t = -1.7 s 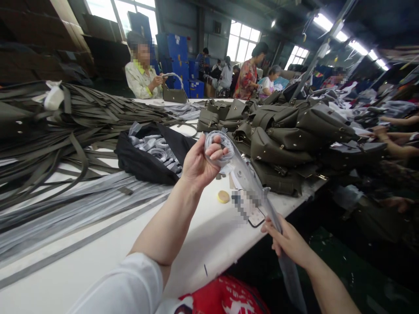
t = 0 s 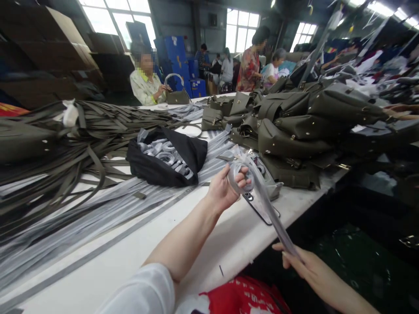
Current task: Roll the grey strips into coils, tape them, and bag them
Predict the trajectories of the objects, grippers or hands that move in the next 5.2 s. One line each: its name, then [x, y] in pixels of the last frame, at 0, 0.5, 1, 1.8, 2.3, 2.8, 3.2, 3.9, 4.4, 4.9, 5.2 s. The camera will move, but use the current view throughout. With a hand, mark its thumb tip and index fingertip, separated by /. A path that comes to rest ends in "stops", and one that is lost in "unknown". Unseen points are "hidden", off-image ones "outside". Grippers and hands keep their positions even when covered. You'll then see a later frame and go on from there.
grey strip in translucent sleeve: [241, 176] [268, 231] [272, 228] [250, 240] [229, 244] [225, 237] [231, 241] [234, 250] [227, 252] stops
tan and white paper band: hidden hidden hidden hidden hidden [240, 175] [227, 202] [220, 225] [234, 208] [234, 217] [233, 216]
left hand: [230, 164]/[247, 171] [279, 244]/[262, 248] [264, 204]/[280, 229] [245, 221]/[250, 222] [230, 224]/[236, 231] [228, 220]/[234, 225] [231, 230]/[237, 233] [231, 247]/[238, 246] [225, 238]/[231, 238] [229, 238]/[234, 241] [229, 236]/[235, 240]
right hand: [283, 251]/[275, 251] [295, 253]/[291, 255] [288, 238]/[273, 245] [250, 240]/[247, 236] [235, 224]/[232, 226] [242, 185]/[242, 188] [246, 215]/[241, 210] [232, 227]/[232, 227] [245, 214]/[241, 216] [243, 226]/[242, 223] [244, 223]/[241, 222]

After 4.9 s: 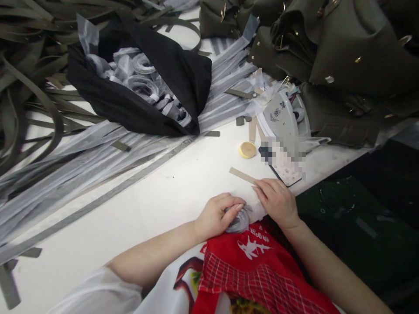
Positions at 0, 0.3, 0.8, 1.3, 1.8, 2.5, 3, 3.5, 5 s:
grey strip in translucent sleeve: [238, 220] [239, 218] [240, 217] [242, 215] [232, 210] [244, 230] [256, 241] [246, 221] [267, 243]
tan and white paper band: [245, 177] [243, 176] [243, 176] [243, 175] [251, 169] [259, 194] [266, 217] [247, 199] [273, 221]
left hand: [242, 208]/[246, 207] [242, 205]/[247, 206] [241, 206]/[247, 205] [242, 206]/[247, 205] [233, 192]/[238, 194] [252, 205]/[256, 205] [268, 225]/[261, 230] [251, 203]/[249, 210] [276, 233]/[268, 220]
right hand: [256, 189]/[254, 184] [257, 186]/[253, 182] [256, 185]/[253, 184] [257, 185]/[254, 181] [264, 179]/[262, 180] [254, 219]/[254, 223] [269, 214]/[270, 221] [279, 229]/[277, 237] [272, 226]/[271, 229]

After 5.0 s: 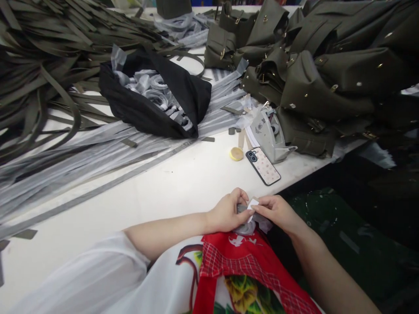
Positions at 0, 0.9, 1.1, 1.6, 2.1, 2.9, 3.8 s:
grey strip in translucent sleeve: [247, 222] [247, 195] [245, 189] [242, 192] [244, 195] [241, 186] [241, 178]
tan and white paper band: [253, 205] [250, 189] [247, 185] [246, 188] [246, 191] [245, 182] [246, 177]
left hand: [254, 213]/[249, 205] [255, 183]/[251, 186] [253, 183]/[248, 182] [252, 186]/[248, 186] [251, 187]/[250, 189] [250, 179]/[248, 180] [248, 176]/[246, 172]
right hand: [251, 208]/[252, 213] [262, 190]/[255, 183] [298, 147]/[290, 146] [271, 159]/[271, 152] [254, 165]/[257, 156] [290, 141]/[288, 144] [260, 178]/[260, 185]

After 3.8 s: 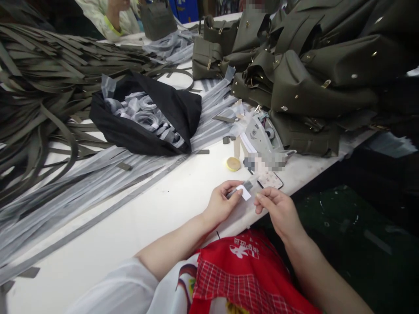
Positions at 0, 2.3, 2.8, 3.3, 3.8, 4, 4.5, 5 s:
grey strip in translucent sleeve: hidden hidden hidden hidden hidden hidden [238, 188] [279, 208]
left hand: [245, 191]/[243, 185] [190, 131]/[188, 110] [154, 99]/[147, 91] [162, 113]/[152, 99] [196, 161]/[201, 158] [196, 153]/[196, 149] [234, 138]/[254, 165] [275, 161]/[258, 191]

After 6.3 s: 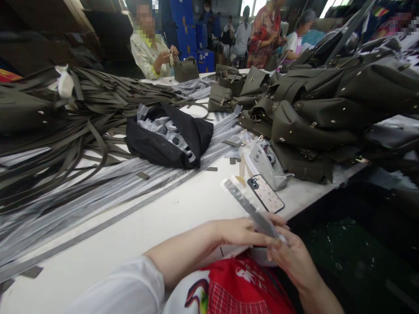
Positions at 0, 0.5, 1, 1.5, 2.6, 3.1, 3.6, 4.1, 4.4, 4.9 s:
grey strip in translucent sleeve: [261, 218] [283, 243] [290, 216] [306, 239] [260, 187] [278, 228] [266, 153] [252, 218] [249, 215] [274, 187]
left hand: [276, 238]/[290, 231] [268, 241]/[252, 255] [288, 188]/[281, 194] [323, 228]/[341, 266] [276, 207]/[267, 199] [277, 198]/[292, 230] [273, 159]/[277, 158] [264, 209]/[249, 230] [256, 194]/[252, 217] [281, 183]/[280, 194]
right hand: [276, 235]/[267, 243] [309, 268]/[301, 249] [311, 258]/[291, 273] [287, 242]/[275, 233] [299, 297]/[284, 308] [279, 248]/[271, 237] [290, 260]/[277, 262] [317, 256]/[305, 243] [301, 250]/[293, 253] [280, 244]/[270, 255]

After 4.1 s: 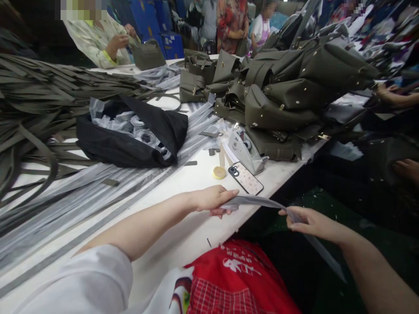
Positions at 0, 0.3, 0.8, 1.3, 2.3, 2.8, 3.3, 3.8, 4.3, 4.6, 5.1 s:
grey strip in translucent sleeve: [232, 203] [229, 201] [248, 170] [247, 228] [250, 222] [226, 252] [227, 239] [226, 239] [234, 238] [235, 237] [231, 232]
tan and white paper band: hidden hidden hidden hidden hidden hidden [221, 156] [225, 154] [211, 202] [208, 200] [211, 192]
left hand: [241, 192]/[229, 215] [233, 179]/[230, 203] [254, 165]/[255, 176] [256, 223]/[241, 244] [255, 212]/[257, 205] [236, 230]/[239, 237] [228, 222]/[235, 228] [227, 220]/[233, 225] [233, 227]/[239, 232] [232, 228]/[239, 231] [229, 221]/[235, 226]
right hand: [289, 224]/[280, 214] [277, 221]/[272, 225] [257, 222]/[250, 233] [270, 234]/[266, 235] [251, 226]/[248, 217] [228, 248]/[223, 245] [225, 163]/[221, 158] [231, 156]/[227, 151] [231, 207]/[226, 201] [213, 207]/[214, 204] [220, 197]/[219, 196]

